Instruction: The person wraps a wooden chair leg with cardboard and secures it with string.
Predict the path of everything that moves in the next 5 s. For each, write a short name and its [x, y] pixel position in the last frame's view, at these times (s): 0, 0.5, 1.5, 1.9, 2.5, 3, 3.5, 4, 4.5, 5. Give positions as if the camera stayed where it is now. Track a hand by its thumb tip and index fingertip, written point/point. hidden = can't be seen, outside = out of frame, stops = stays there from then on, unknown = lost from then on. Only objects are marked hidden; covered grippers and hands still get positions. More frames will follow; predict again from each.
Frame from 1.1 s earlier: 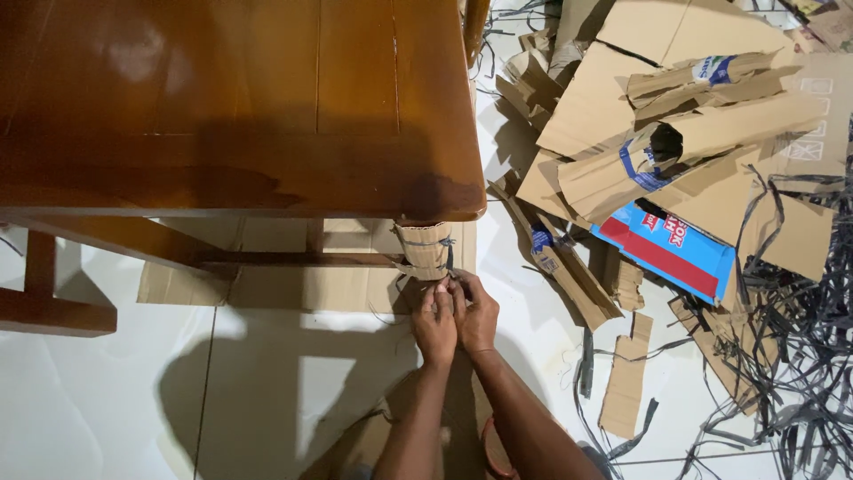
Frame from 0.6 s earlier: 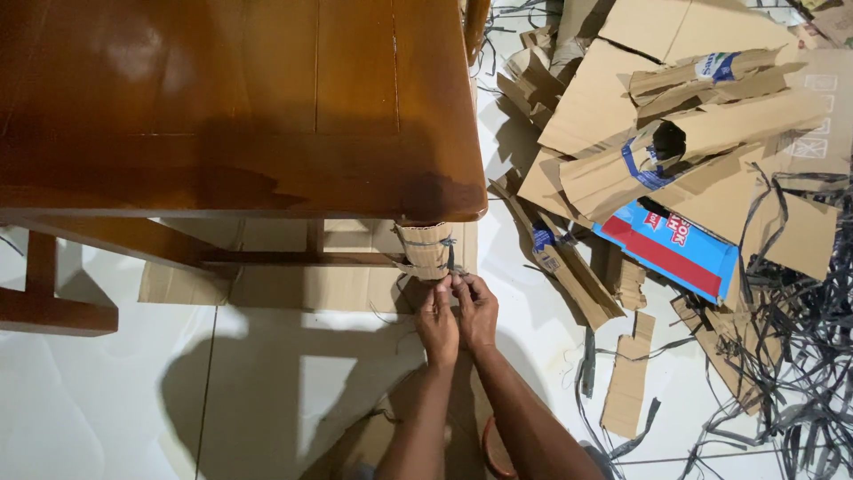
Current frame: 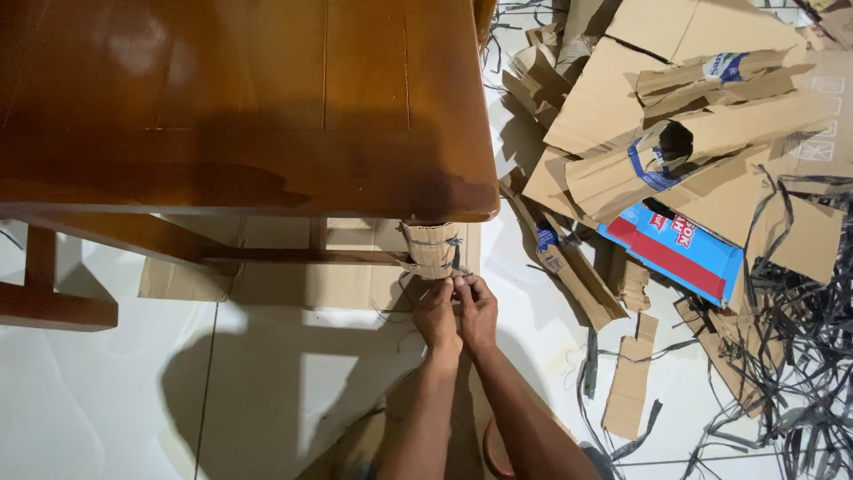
right hand: [460, 274]/[456, 287] [458, 277]/[457, 289] [451, 280]/[448, 284] [456, 283]/[452, 283] [453, 281]/[449, 278] [453, 281]/[452, 279] [452, 282]/[451, 279] [455, 280]/[456, 276] [467, 276]/[477, 275] [465, 285]/[472, 280]

